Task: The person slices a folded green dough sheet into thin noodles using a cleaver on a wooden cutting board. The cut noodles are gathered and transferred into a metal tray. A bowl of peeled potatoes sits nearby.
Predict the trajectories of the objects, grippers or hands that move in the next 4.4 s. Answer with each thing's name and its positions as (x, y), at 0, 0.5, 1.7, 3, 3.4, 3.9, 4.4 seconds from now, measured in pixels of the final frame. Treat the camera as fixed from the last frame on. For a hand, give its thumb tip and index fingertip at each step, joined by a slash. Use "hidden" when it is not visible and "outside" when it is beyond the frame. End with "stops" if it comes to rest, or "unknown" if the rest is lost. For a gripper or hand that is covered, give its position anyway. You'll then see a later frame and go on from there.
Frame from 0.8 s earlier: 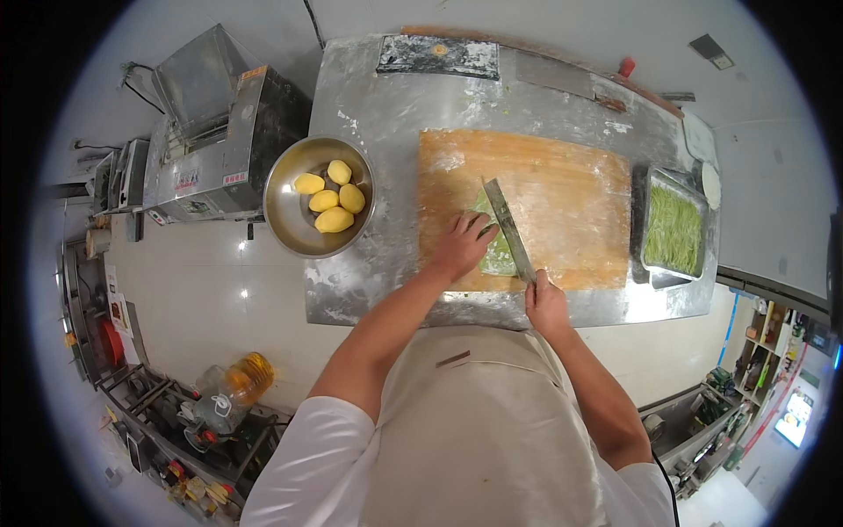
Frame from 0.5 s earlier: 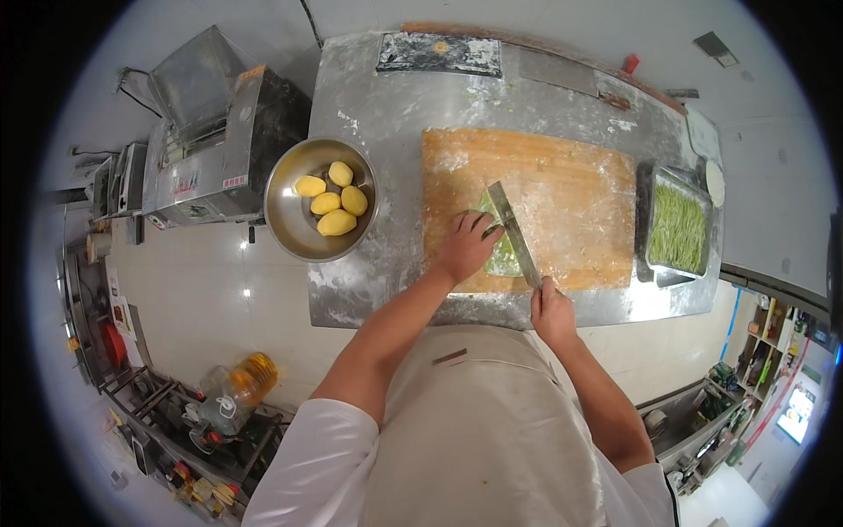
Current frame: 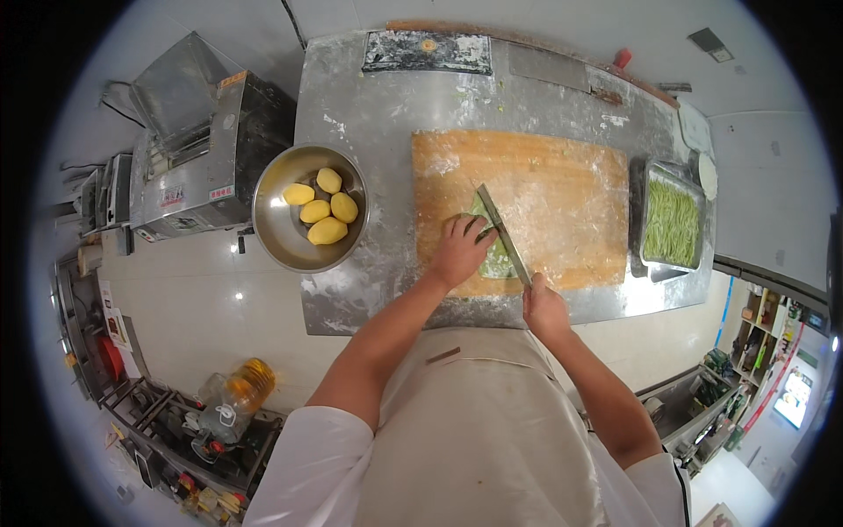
long steel cleaver: (504, 237) (506, 233) (501, 240) (500, 230) (493, 234) (498, 240) (489, 228)
right hand: (526, 290)/(535, 286) (528, 286)/(535, 285) (522, 294)/(531, 289) (518, 286)/(526, 282) (511, 288)/(521, 284) (517, 296)/(525, 291) (509, 283)/(517, 279)

